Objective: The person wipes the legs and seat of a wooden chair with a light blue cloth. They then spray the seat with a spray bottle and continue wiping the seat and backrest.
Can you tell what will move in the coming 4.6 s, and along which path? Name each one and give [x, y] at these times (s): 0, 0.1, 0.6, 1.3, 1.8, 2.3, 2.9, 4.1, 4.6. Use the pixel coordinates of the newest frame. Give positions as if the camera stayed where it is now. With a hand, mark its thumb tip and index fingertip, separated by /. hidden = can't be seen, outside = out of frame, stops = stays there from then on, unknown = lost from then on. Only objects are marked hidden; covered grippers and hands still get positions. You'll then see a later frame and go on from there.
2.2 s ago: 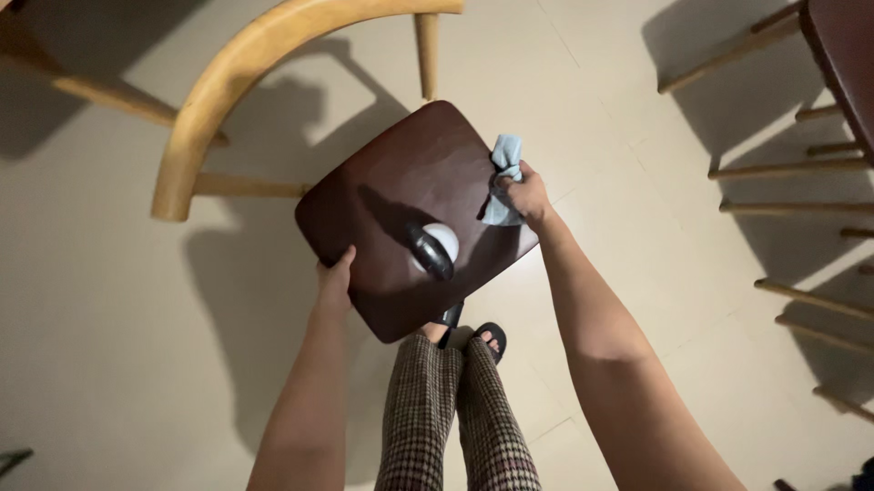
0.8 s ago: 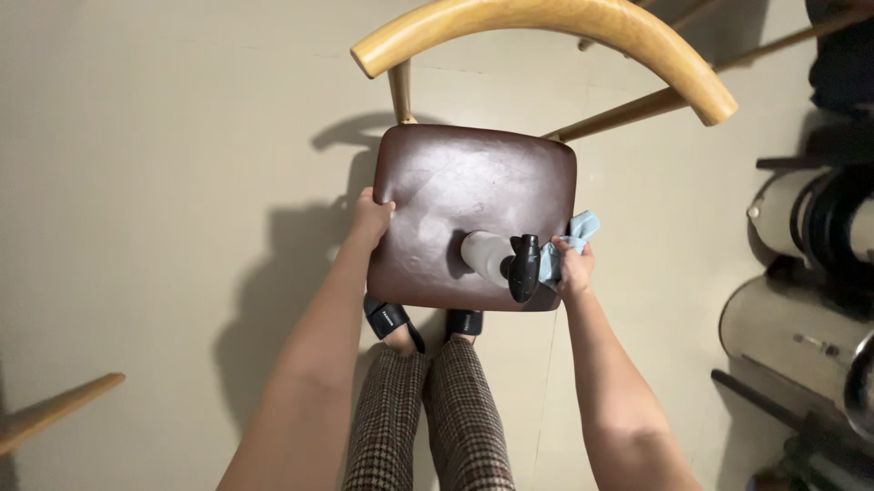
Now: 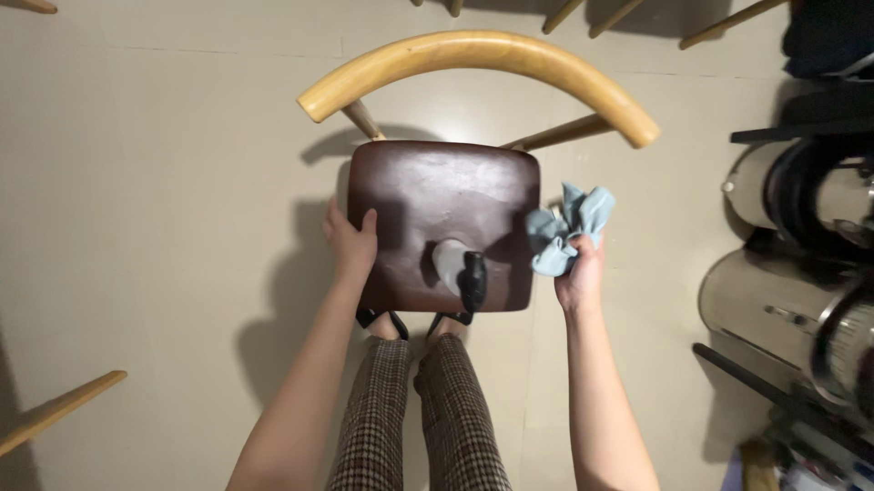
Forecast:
wooden chair with brown padded seat: [444, 207] [427, 225] stops
light blue cloth: [568, 228] [569, 225] [492, 235] [494, 209] [444, 247] [452, 243] [429, 224] [361, 312] [346, 306]
left hand: [371, 213]/[328, 197] [388, 214]/[356, 188] [469, 237]/[458, 218] [425, 213]/[432, 215] [419, 217]/[422, 215] [312, 206]/[335, 233] [334, 218]/[343, 207] [297, 266]/[359, 217] [267, 259]/[356, 222]
right hand: [573, 244]/[586, 209] [597, 235]/[586, 197] [573, 217]/[510, 205] [499, 250]/[490, 203] [466, 266]/[483, 214] [564, 228]/[574, 195] [519, 226]/[520, 156] [389, 272]/[384, 244] [438, 275]/[440, 271]

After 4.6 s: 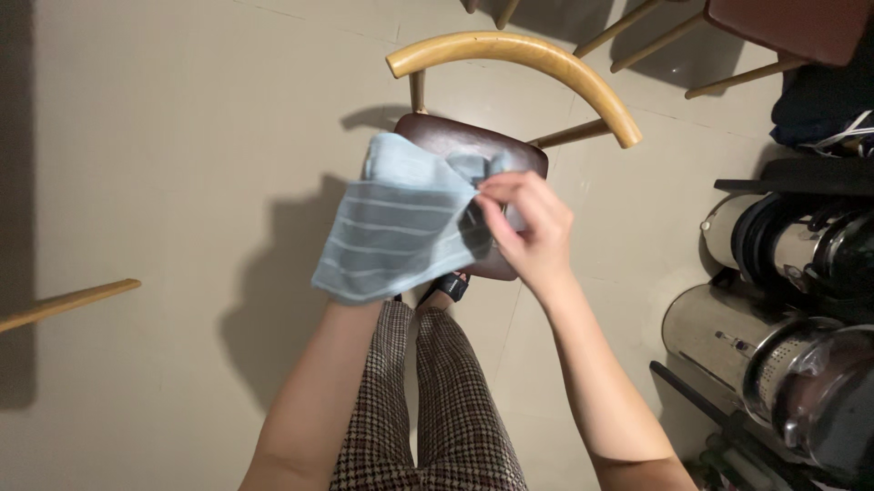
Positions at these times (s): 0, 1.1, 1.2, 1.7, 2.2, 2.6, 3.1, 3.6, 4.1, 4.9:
light blue cloth: [403, 218] [399, 175] [392, 161] [484, 181] [473, 150] [493, 123] [484, 153] [454, 144] [483, 176] [553, 203]
left hand: [345, 173]/[416, 160] [316, 97]/[396, 112] [290, 72]/[372, 80] [403, 180]/[420, 163] [373, 110]/[378, 100] [372, 83]/[380, 78] [386, 74]/[394, 50] [398, 95]/[397, 67] [460, 101]/[452, 99] [520, 153]/[504, 149]
right hand: [483, 201]/[487, 195] [509, 122]/[449, 126] [542, 147]/[459, 153] [557, 224]/[547, 173] [586, 172]/[582, 150] [618, 174]/[625, 137] [676, 162]/[615, 142] [566, 156]/[513, 149] [561, 175]/[510, 147] [593, 178]/[539, 136]

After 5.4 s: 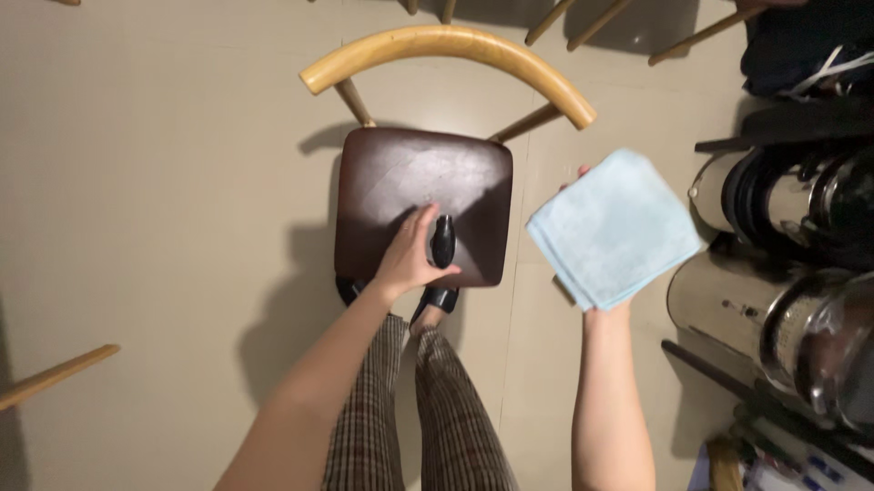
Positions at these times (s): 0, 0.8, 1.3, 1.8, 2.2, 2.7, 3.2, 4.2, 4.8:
light blue cloth: [615, 229] [506, 191] [498, 177] [493, 180] [505, 170] [510, 165] [501, 179] [553, 214] [569, 227]
white spray bottle with black nozzle: [438, 241] [420, 258] [406, 267] [419, 247] [394, 252] [416, 281] [448, 271] [328, 211] [410, 190]
left hand: [457, 272]/[433, 204] [464, 248]/[439, 223] [444, 266]/[420, 234] [467, 241]/[429, 207] [443, 234]/[406, 204] [456, 287]/[426, 249] [491, 273]/[455, 243] [357, 165]/[321, 158] [464, 155]/[424, 147]
right hand: [657, 212]/[613, 171] [553, 166]/[510, 140] [553, 150]/[501, 128] [539, 150]/[489, 126] [559, 141]/[506, 113] [569, 142]/[519, 116] [547, 154]/[501, 131] [604, 199]/[564, 170] [623, 214]/[582, 183]

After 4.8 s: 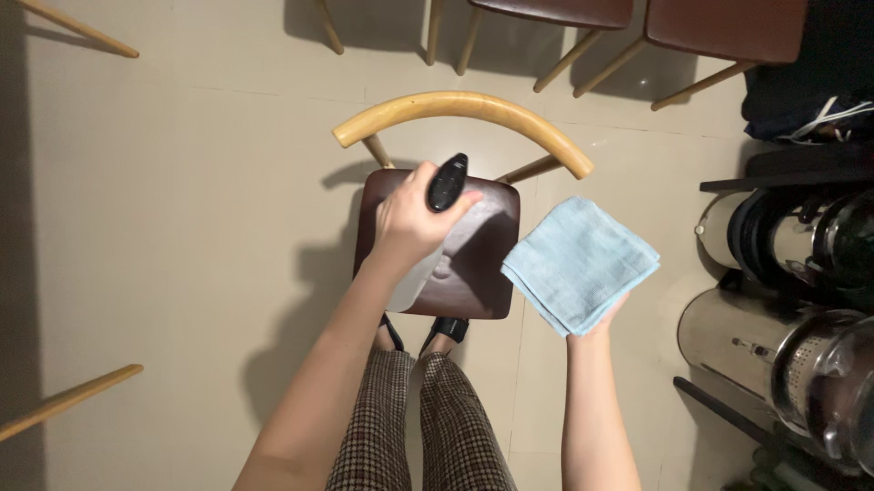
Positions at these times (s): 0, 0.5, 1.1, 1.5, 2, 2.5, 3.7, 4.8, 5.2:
light blue cloth: [580, 265] [622, 287] [596, 278] [567, 255] [595, 326] [561, 243] [424, 131] [524, 137] [576, 161]
white spray bottle with black nozzle: [427, 232] [484, 257] [358, 253] [403, 272] [472, 251] [429, 267] [418, 277] stops
left hand: [479, 198]/[441, 188] [548, 252]/[513, 223] [392, 218]/[358, 203] [442, 260]/[415, 236] [530, 247]/[502, 221] [453, 273]/[429, 237] [385, 170]/[375, 144] [377, 169]/[367, 145] [371, 164]/[360, 141]
right hand: [634, 254]/[594, 222] [686, 290]/[646, 246] [662, 278]/[613, 236] [615, 244]/[578, 217] [639, 321]/[610, 286] [612, 221]/[580, 195] [402, 168]/[388, 112] [489, 142]/[501, 112] [548, 161]/[573, 138]

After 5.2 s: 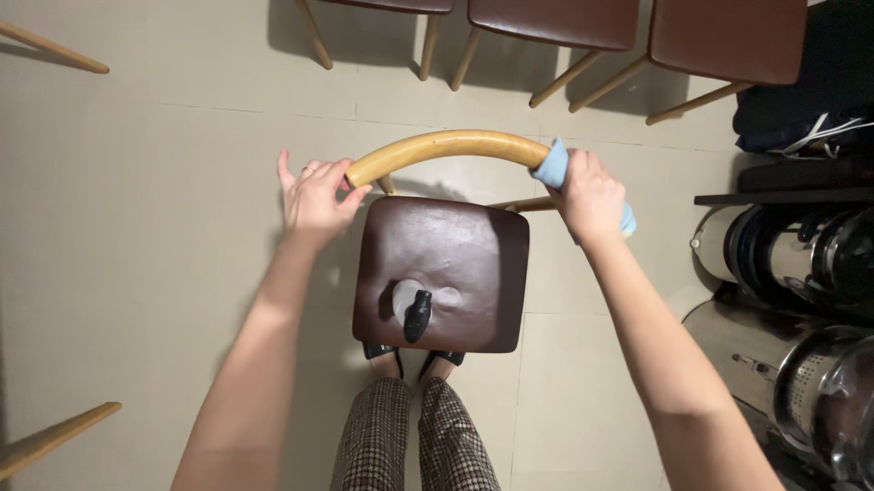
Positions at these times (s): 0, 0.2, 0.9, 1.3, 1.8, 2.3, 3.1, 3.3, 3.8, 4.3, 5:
light blue cloth: [574, 180] [591, 199] [526, 154] [418, 155] [394, 154] [560, 225] [584, 188] [565, 196] [580, 184] [550, 195] [540, 185]
left hand: [365, 190]/[353, 166] [362, 188]/[351, 166] [376, 190]/[337, 136] [333, 215]/[285, 175] [363, 208]/[331, 172] [544, 257]/[546, 237] [462, 135]/[469, 108] [464, 134]/[472, 109] [472, 133]/[477, 105] [481, 133]/[479, 101] [490, 136]/[478, 83]
right hand: [544, 180]/[570, 157] [563, 193]/[591, 179] [460, 141]/[479, 128] [363, 181]/[362, 174] [368, 141]/[365, 139] [600, 231]/[559, 206] [579, 189]/[573, 179] [535, 190]/[545, 177] [567, 168]/[581, 165] [534, 185]/[541, 182] [530, 183]/[536, 181]

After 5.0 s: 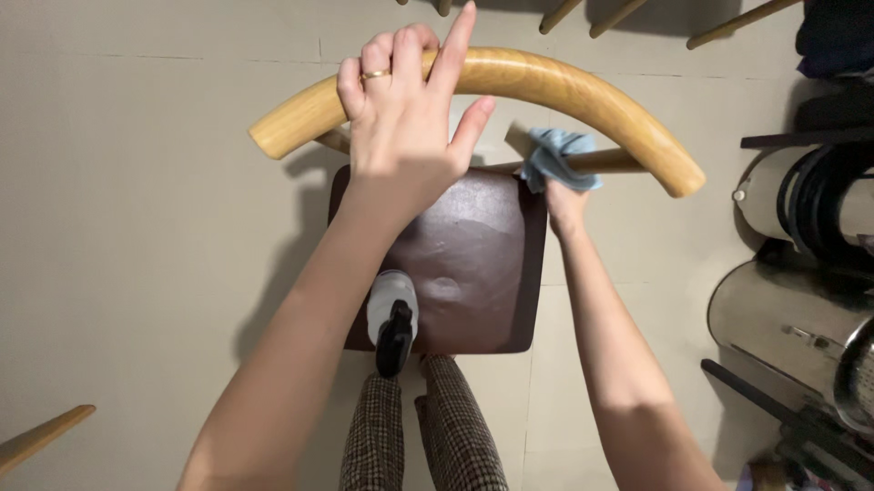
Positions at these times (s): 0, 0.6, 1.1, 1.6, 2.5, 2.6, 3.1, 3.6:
light blue cloth: [557, 158] [578, 239] [350, 127] [347, 118] [413, 168] [379, 151] [399, 105] [587, 136]
left hand: [484, 103]/[462, 10] [335, 103]/[324, 35] [310, 147]/[298, 108] [307, 157]/[288, 113] [301, 152]/[284, 113] [301, 148]/[285, 107] [299, 146]/[284, 104] [272, 148]/[256, 112]
right hand: [544, 156]/[552, 153] [565, 248]/[577, 220] [304, 154]/[319, 119] [317, 145]/[313, 136] [406, 188]/[404, 151] [368, 167]/[361, 136] [450, 61]/[403, 57] [665, 119]/[622, 90]

